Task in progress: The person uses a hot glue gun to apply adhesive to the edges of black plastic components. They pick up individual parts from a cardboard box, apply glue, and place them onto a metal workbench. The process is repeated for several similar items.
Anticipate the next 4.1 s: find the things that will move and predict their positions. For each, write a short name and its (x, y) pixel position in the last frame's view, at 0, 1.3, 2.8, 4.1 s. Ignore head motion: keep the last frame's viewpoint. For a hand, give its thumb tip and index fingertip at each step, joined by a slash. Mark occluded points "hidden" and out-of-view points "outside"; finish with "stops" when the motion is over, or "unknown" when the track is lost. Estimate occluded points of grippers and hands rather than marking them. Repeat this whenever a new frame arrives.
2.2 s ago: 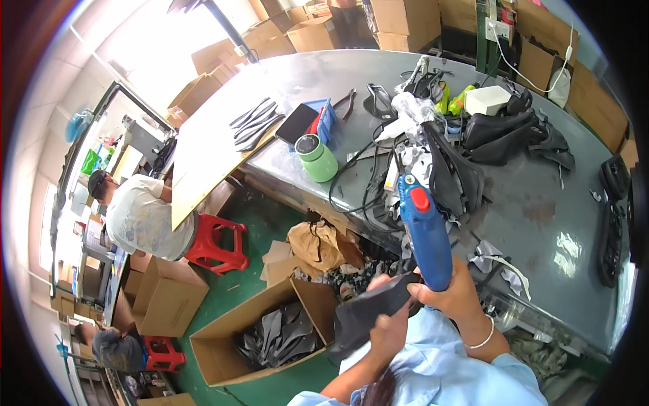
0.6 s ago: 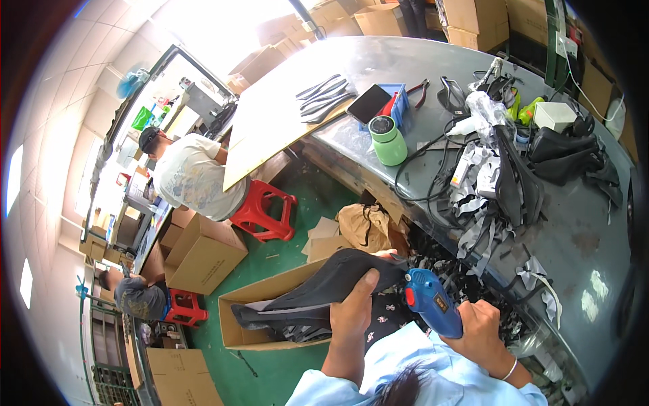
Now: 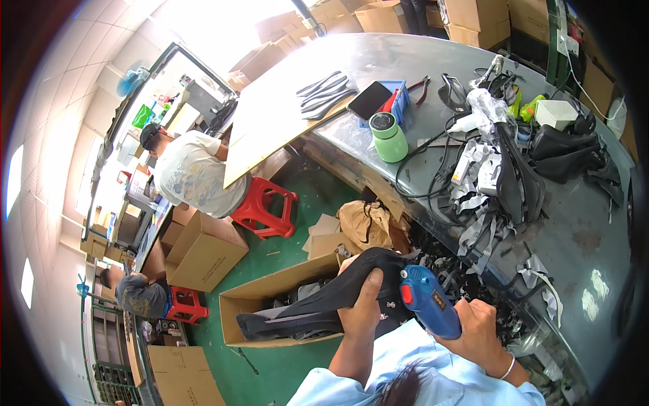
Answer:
blue handheld power tool with red switch: (429, 300) (419, 313) (425, 304) (422, 315)
black forked saddle-shaped piece: (330, 296) (348, 261) (342, 302) (305, 273)
left hand: (378, 275)/(370, 254) (400, 287)/(407, 266) (359, 277)/(351, 258) (382, 295)/(389, 281)
right hand: (437, 329)/(458, 321) (428, 345)/(449, 330) (431, 338)/(455, 320) (440, 340)/(455, 328)

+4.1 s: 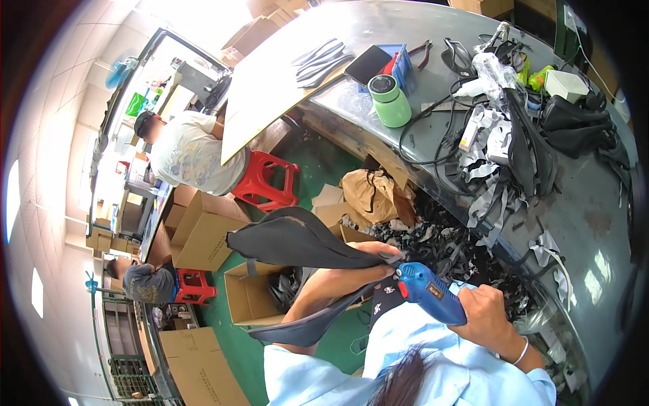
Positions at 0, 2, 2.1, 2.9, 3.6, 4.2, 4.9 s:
blue handheld power tool with red switch: (430, 292) (424, 281) (424, 282) (462, 227) (441, 265) (442, 273) (431, 280)
black forked saddle-shaped piece: (304, 249) (353, 268) (355, 268) (416, 299) (347, 242) (338, 247) (337, 243)
left hand: (388, 272)/(395, 255) (379, 257)/(375, 237) (380, 258)/(377, 237) (427, 307)/(446, 285) (344, 261)/(357, 239) (343, 255)/(350, 234) (352, 249)/(351, 240)
right hand: (449, 320)/(465, 307) (435, 307)/(456, 301) (435, 308)/(456, 302) (457, 278)/(472, 258) (438, 302)/(467, 287) (450, 299)/(470, 295) (444, 304)/(461, 299)

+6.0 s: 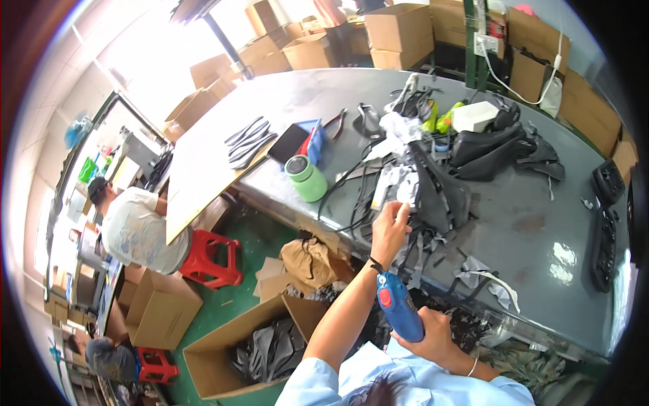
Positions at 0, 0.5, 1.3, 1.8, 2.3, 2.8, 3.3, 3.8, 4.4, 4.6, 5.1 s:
blue handheld power tool with red switch: (400, 307) (443, 276) (421, 259) (363, 326) (360, 327) (387, 269) (410, 244) (408, 279) (407, 285) (394, 280) (389, 266)
black forked saddle-shaped piece: (441, 193) (401, 225) (363, 313) (314, 288) (325, 284) (359, 322) hidden hidden (346, 297) (317, 282) (352, 295)
left hand: (403, 207)/(401, 209) (401, 261)/(403, 252) (332, 309)/(332, 301) (305, 318)/(296, 315) (323, 322)/(308, 322) (350, 328)/(340, 320) (385, 301)/(372, 287) (383, 311)/(384, 304) (366, 309)/(358, 301) (356, 305)/(342, 289) (353, 329)/(354, 325)
right hand: (393, 336)/(416, 323) (413, 306)/(433, 294) (403, 306)/(420, 287) (369, 361)/(391, 339) (367, 360)/(388, 339) (375, 322)/(399, 297) (397, 292)/(405, 274) (405, 316)/(415, 301) (405, 320)/(416, 304) (389, 318)/(406, 297) (391, 304)/(402, 285)

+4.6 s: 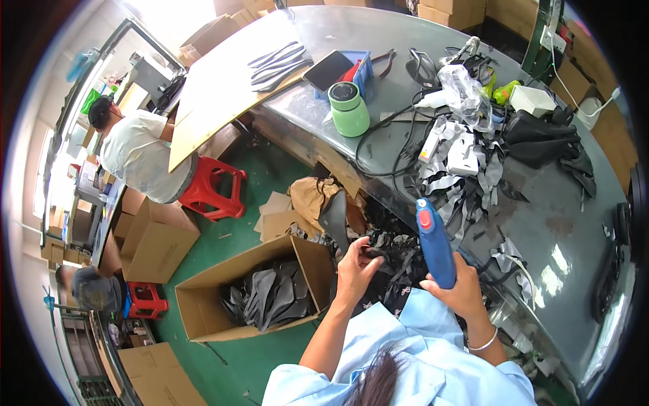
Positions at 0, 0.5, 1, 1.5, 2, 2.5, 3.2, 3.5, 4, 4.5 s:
blue handheld power tool with red switch: (435, 244) (437, 228) (450, 242) (470, 221) (427, 240) (393, 295) (387, 306) (395, 301) stops
black forked saddle-shaped piece: (343, 228) (395, 253) (372, 282) (375, 289) (375, 311) (289, 317) (295, 323) (273, 318) (265, 307) (274, 320)
left hand: (381, 261)/(368, 240) (393, 295)/(393, 290) (373, 252)/(372, 234) (390, 291)/(396, 276) (397, 306)/(417, 284) (281, 319)/(287, 268) (284, 326)/(292, 275) (288, 299)/(313, 263) (303, 283)/(322, 259) (317, 294)/(306, 262)
right hand: (423, 285)/(444, 266) (431, 271)/(446, 253) (431, 299)/(441, 276) (443, 275)/(456, 250) (426, 296)/(436, 271) (390, 339)/(424, 314) (392, 343)/(422, 324) (404, 331)/(430, 319) (412, 325)/(433, 316) (410, 324)/(433, 316)

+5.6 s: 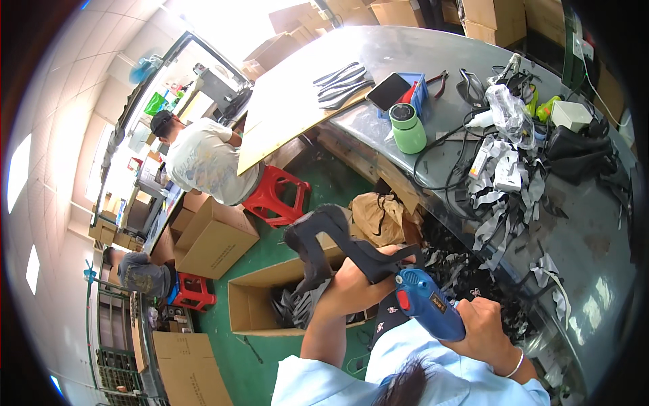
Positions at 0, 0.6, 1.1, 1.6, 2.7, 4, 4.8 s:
blue handheld power tool with red switch: (429, 304) (431, 306) (424, 306) (441, 296) (435, 312) (427, 299) (424, 300)
black forked saddle-shaped piece: (335, 242) (370, 277) (370, 270) (356, 299) (314, 261) (356, 282) (364, 280)
left hand: (395, 278)/(406, 257) (421, 286)/(426, 270) (374, 257)/(374, 226) (384, 268)/(377, 247) (393, 292)/(401, 277) (361, 270)/(348, 248) (385, 277)/(383, 255)
right hand: (438, 334)/(460, 320) (436, 346)/(458, 324) (436, 341)/(447, 320) (443, 330)/(469, 312) (452, 337)/(467, 324) (428, 334)/(453, 317) (438, 325)/(457, 318)

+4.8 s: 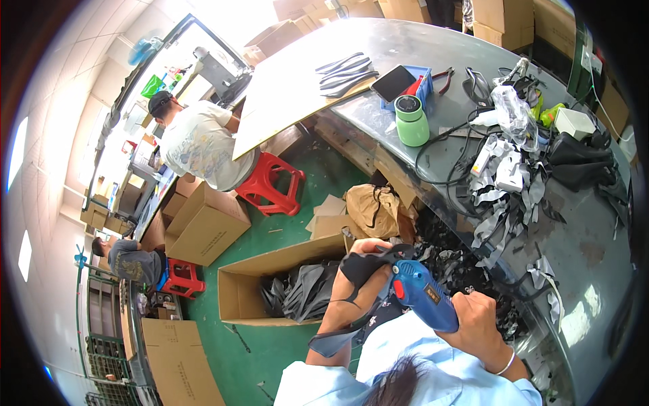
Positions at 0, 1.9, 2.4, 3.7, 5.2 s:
blue handheld power tool with red switch: (424, 295) (454, 267) (447, 273) (433, 288) (467, 271)
black forked saddle-shaped piece: (364, 272) (345, 254) (340, 256) (342, 266) hidden
left hand: (386, 269)/(385, 247) (342, 260)/(349, 239) (336, 264)/(344, 242) (359, 276)/(363, 253) (368, 256)/(370, 256)
right hand: (436, 321)/(457, 314) (438, 313)/(471, 293) (436, 318)/(466, 296) (429, 323)/(457, 310) (454, 306)/(481, 296)

